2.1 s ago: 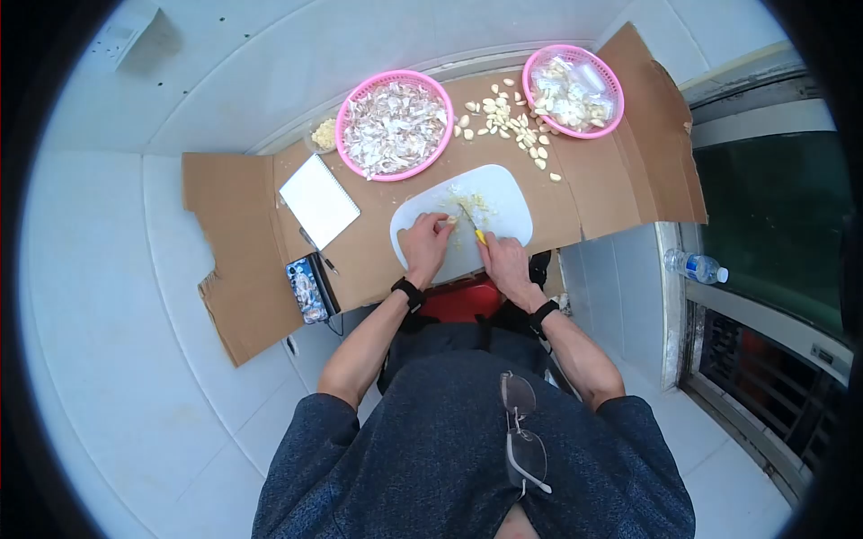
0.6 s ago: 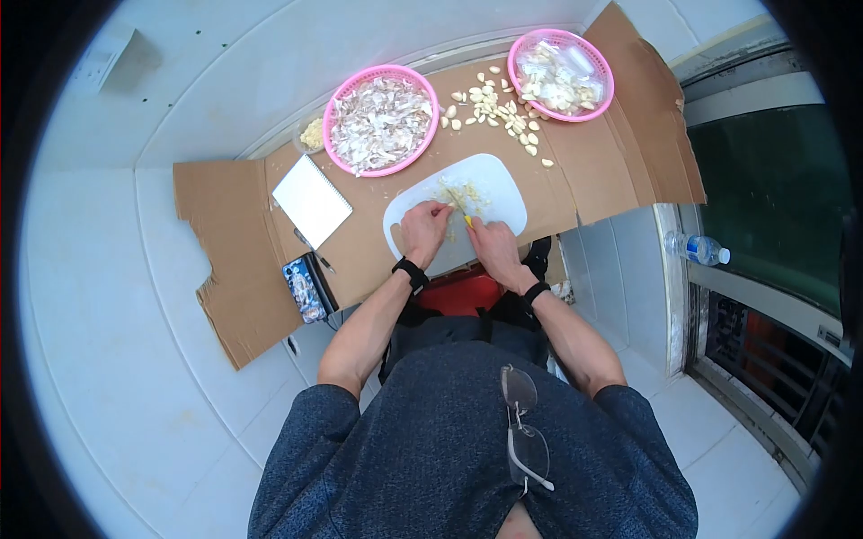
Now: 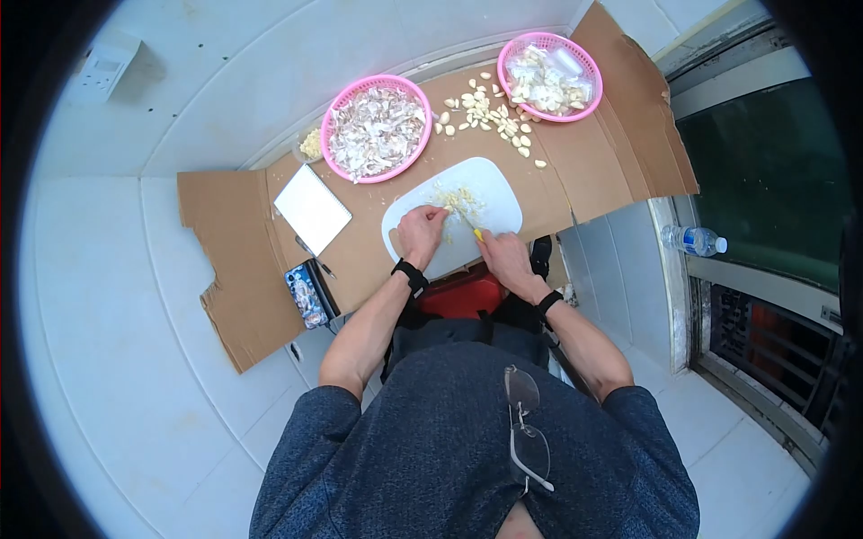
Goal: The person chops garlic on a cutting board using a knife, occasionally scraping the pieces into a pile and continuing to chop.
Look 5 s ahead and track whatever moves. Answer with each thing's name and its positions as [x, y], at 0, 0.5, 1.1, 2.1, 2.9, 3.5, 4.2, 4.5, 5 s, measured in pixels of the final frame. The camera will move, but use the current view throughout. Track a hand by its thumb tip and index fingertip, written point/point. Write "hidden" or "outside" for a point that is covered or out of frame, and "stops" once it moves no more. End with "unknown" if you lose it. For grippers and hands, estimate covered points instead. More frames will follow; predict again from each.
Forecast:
right hand: [478, 243]/[485, 242] [465, 236]/[474, 234] [471, 239]/[479, 239] [467, 238]/[474, 236] [476, 243]/[483, 243] [474, 237]/[481, 235] [472, 240]/[480, 238] [469, 240]/[476, 237] [462, 233]/[470, 232]

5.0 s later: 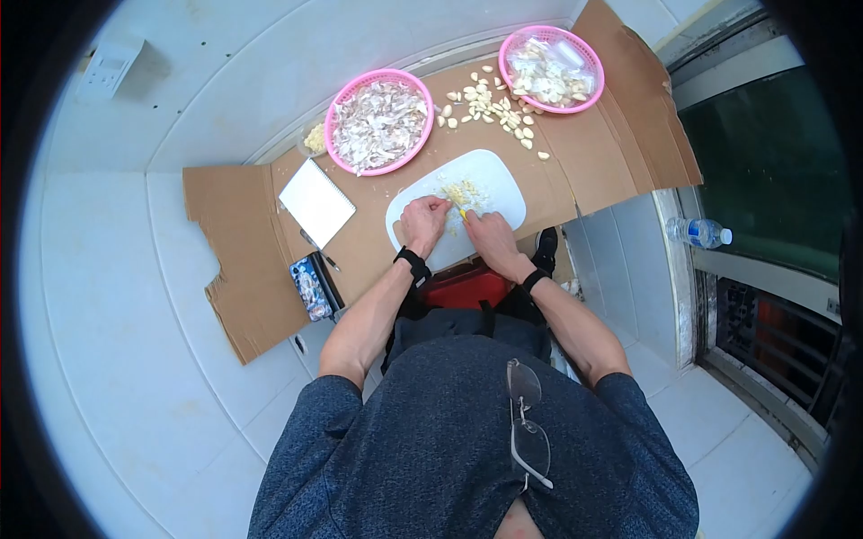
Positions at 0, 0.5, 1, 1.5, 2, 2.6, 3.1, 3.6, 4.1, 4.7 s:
small knife with yellow handle: [458, 209] [471, 220] [474, 218] [465, 216] [463, 215] [463, 214] [466, 214] [463, 214] stops
right hand: [465, 224]/[473, 223] [481, 240]/[489, 238] [483, 237]/[491, 235] [471, 232]/[479, 229] [469, 230]/[476, 227] [469, 229]/[476, 227] [474, 231]/[483, 229] [471, 231]/[479, 229] [470, 231]/[478, 229] [465, 226]/[473, 224]

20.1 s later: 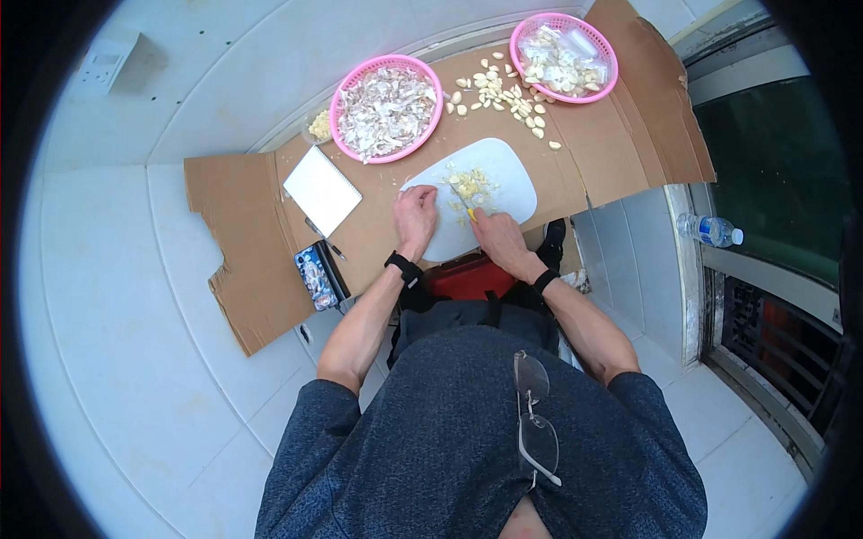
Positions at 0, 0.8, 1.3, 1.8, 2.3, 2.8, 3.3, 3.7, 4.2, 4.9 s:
small knife with yellow handle: [467, 208] [470, 210] [467, 208] [471, 207] [477, 203] [483, 201] [478, 202] [482, 201] [483, 197] [482, 206]
left hand: [433, 193]/[434, 193] [422, 187]/[423, 186] [408, 212]/[411, 234] [423, 236]/[424, 251] [418, 240]/[422, 257] [416, 230]/[419, 249] [415, 226]/[418, 247] [415, 225]/[417, 243] [393, 221]/[393, 233] [394, 217]/[397, 227]
right hand: [472, 223]/[479, 220] [477, 228]/[485, 224] [474, 224]/[481, 222] [478, 227]/[486, 222] [487, 224]/[494, 222] [491, 219]/[499, 220] [486, 219]/[494, 218] [489, 219]/[498, 218] [490, 216]/[497, 215] [486, 222]/[496, 219]

